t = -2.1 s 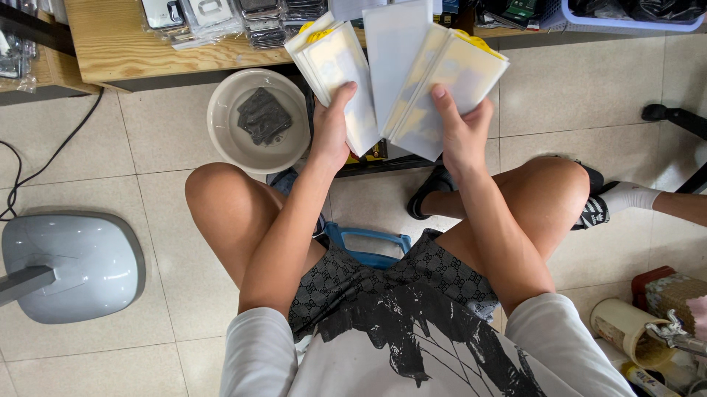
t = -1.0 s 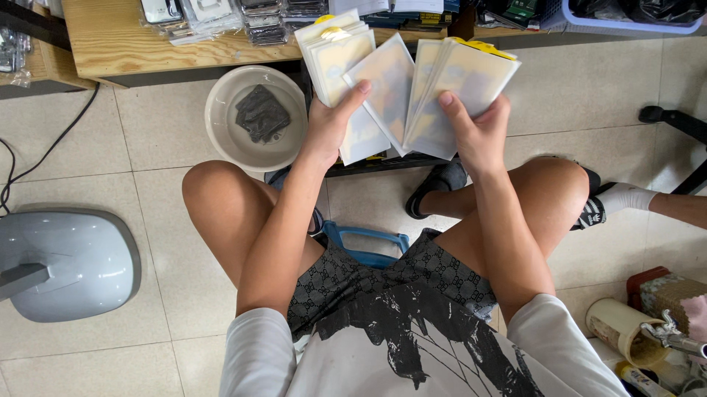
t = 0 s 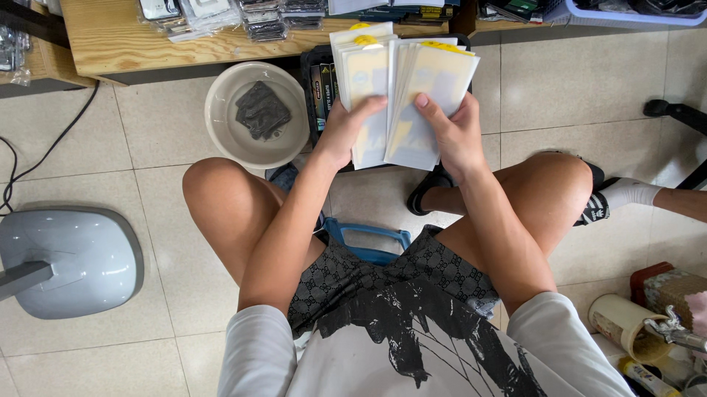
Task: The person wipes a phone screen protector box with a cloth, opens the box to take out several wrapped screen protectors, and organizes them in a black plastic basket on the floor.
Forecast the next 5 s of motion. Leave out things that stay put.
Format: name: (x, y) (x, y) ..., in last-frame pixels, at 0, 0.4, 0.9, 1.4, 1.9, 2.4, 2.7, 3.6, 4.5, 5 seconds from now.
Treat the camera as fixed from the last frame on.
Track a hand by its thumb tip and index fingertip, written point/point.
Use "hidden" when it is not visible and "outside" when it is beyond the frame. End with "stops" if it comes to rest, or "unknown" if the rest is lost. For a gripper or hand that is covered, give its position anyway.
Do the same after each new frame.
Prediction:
stack of sleeved screen protectors: (398, 97) (393, 91) (380, 91) (383, 88) (383, 87) (383, 87) (380, 88) (372, 93) (366, 86) (323, 86)
left hand: (402, 96)/(385, 82) (396, 80)/(371, 64) (383, 76)/(362, 59) (372, 73)/(359, 60) (373, 70)/(368, 60) (356, 73)/(365, 65) (369, 77)/(367, 64) (374, 84)/(378, 73) (409, 120)/(363, 44) (379, 85)/(333, 50)
right hand: (410, 86)/(422, 92) (405, 87)/(410, 94) (405, 85)/(410, 92) (413, 82)/(415, 90) (409, 83)/(412, 90) (419, 92)/(411, 82) (415, 96)/(406, 80) (406, 98)/(405, 71) (419, 81)/(379, 81) (381, 117)/(376, 78)

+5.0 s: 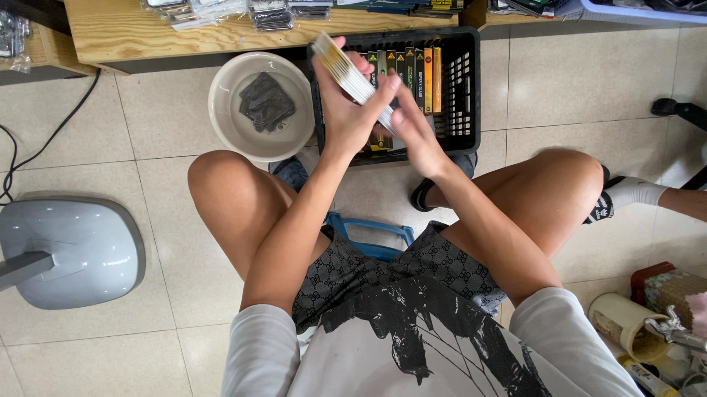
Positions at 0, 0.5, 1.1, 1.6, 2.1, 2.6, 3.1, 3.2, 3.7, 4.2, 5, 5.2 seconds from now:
stack of sleeved screen protectors: (353, 79) (334, 80) (392, 127) (355, 128) (381, 127) stops
yellow tiger-print screen protector: hidden hidden hidden hidden hidden hidden (365, 45) (376, 58) (406, 101) (421, 102) (449, 88) (466, 87)
translucent white sleeve: hidden hidden hidden hidden hidden hidden (365, 47) (376, 60) (405, 105) (419, 104) (416, 136) (420, 138)
left hand: (391, 79)/(345, 42) (391, 81)/(339, 84) (343, 68)/(320, 51) (433, 120)/(420, 98) (442, 146)/(433, 113) (440, 142)/(432, 113) (383, 68)/(343, 40) (388, 69)/(325, 36) (434, 108)/(395, 60) (435, 126)/(425, 74) (438, 152)/(446, 101) (442, 157)/(449, 107)
right hand: (393, 112)/(387, 72) (386, 117)/(387, 104) (382, 138)/(373, 127) (368, 138)/(366, 130) (364, 142)/(366, 133) (359, 142)/(363, 142) (383, 60)/(389, 66) (394, 74)/(403, 81) (407, 152)/(421, 136) (445, 89)/(441, 92) (456, 125)/(431, 76) (469, 124)/(452, 66)

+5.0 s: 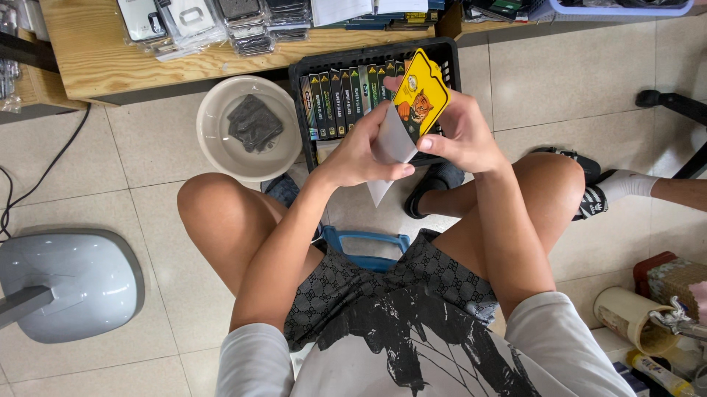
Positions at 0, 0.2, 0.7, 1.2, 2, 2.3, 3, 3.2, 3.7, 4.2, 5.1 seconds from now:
yellow tiger-print screen protector: (415, 106) (429, 104) (474, 65) (417, 88) (375, 102) (379, 103) (379, 102) (378, 103) (377, 100) (375, 86) (370, 92)
translucent white sleeve: (390, 152) (393, 154) (398, 156) (356, 90) (337, 70) (338, 70) (336, 68) (336, 68) (331, 64) (337, 73) (332, 74)
left hand: (411, 166)/(417, 117) (414, 172)/(420, 123) (419, 174)/(421, 121) (345, 76)/(352, 97) (348, 80)/(359, 100) (351, 85)/(363, 102) (351, 82)/(364, 103) (351, 81)/(366, 101) (346, 76)/(365, 87) (342, 80)/(376, 80) (349, 82)/(365, 78)
right hand: (421, 142)/(397, 95) (433, 140)/(416, 84) (489, 86)/(452, 37) (452, 80)/(393, 70) (404, 91)/(350, 97) (406, 92)/(352, 97) (407, 90)/(350, 104) (407, 89)/(348, 102) (409, 86)/(348, 101) (367, 113)/(389, 76) (370, 143)/(400, 76)

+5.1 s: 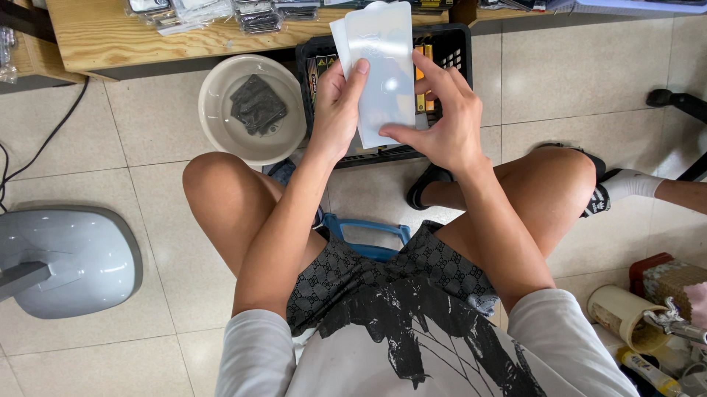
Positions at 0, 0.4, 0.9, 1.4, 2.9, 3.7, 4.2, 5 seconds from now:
yellow tiger-print screen protector: (383, 74) (392, 79) (402, 70) (522, 45) (488, 61) (422, 107) (375, 87) (339, 92)
translucent white sleeve: (345, 53) (354, 52) (365, 76) (387, 88) (421, 147) (408, 136) (375, 89) (339, 93)
left hand: (363, 62)/(379, 59) (372, 70)/(386, 69) (396, 85)/(390, 60) (386, 79)/(389, 95) (428, 137)/(404, 150) (417, 114)/(392, 134) (368, 62)/(368, 63) (416, 127)/(425, 120)
right hand: (380, 129)/(416, 58) (391, 114)/(429, 68) (383, 106)/(427, 48) (529, 55)/(493, 21) (540, 58)/(449, 40) (509, 50)/(441, 53) (401, 97)/(395, 91) (353, 107)/(350, 110)

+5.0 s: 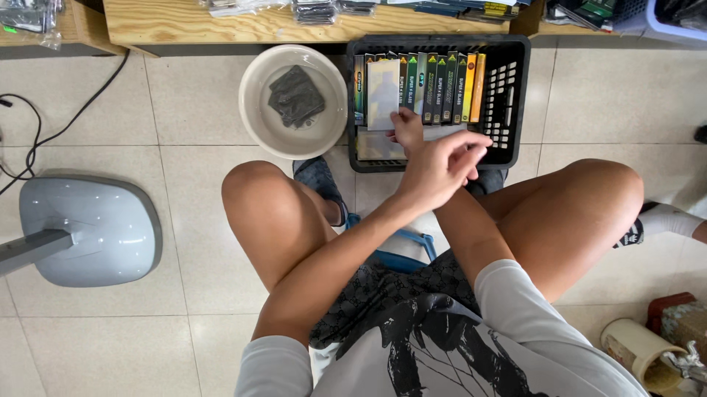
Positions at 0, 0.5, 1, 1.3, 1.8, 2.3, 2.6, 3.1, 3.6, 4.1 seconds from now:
yellow tiger-print screen protector: (382, 94) (372, 82) stops
translucent white sleeve: (382, 95) (372, 83) stops
yellow tiger-print screen protector: hidden hidden hidden hidden hidden hidden hidden (392, 141) (450, 44) (473, 107)
translucent white sleeve: hidden hidden hidden hidden hidden hidden hidden (392, 141) (449, 46) (471, 110)
left hand: (480, 151)/(491, 144) (492, 162)/(499, 144) (501, 176)/(507, 163) (501, 176)/(507, 163) (497, 172)/(502, 159) (500, 183)/(505, 168) (498, 182)/(504, 168) (500, 176)/(505, 162) (469, 103)/(453, 78) (473, 105)/(469, 97)
right hand: (394, 111)/(390, 113) (389, 110)/(401, 102) (399, 123)/(405, 120) (395, 128)/(405, 123) (393, 141)/(407, 131) (394, 141)/(399, 137) (390, 148)/(402, 136) (396, 147)/(400, 140) (468, 70)/(469, 66) (514, 100)/(498, 92)

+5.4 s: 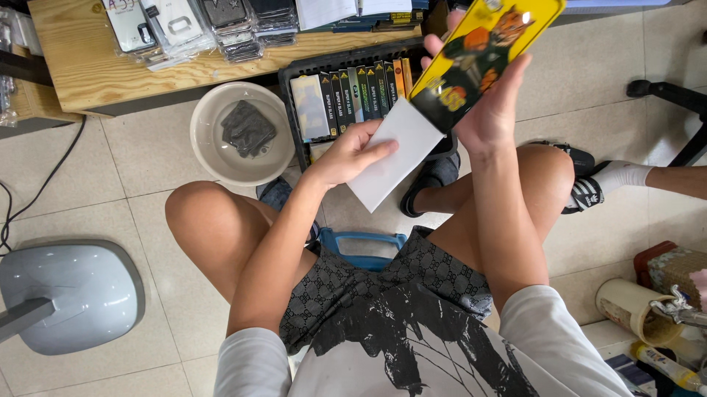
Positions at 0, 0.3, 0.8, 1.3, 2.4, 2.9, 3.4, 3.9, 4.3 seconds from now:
yellow tiger-print screen protector: (482, 55) (447, 67) (376, 100) (373, 102) (374, 103) (376, 103) (376, 104) (374, 71) (354, 85)
translucent white sleeve: (393, 153) (356, 102) (336, 74) (334, 72) (336, 73) (334, 75) (336, 77) (349, 86) (318, 69)
left hand: (394, 146)/(404, 139) (346, 91)/(356, 90) (345, 91)/(349, 111) (344, 89)/(357, 98) (347, 93)/(358, 100) (347, 95)/(352, 108) (347, 96)/(355, 106) (338, 89)/(351, 103) (335, 90)/(350, 90)
right hand: (527, 62)/(461, 16) (488, 54)/(422, 42) (405, 80)/(352, 84) (402, 82)/(344, 95) (400, 82)/(346, 95) (400, 84)/(343, 103) (402, 86)/(344, 98) (386, 97)/(383, 81) (376, 101)/(371, 75)

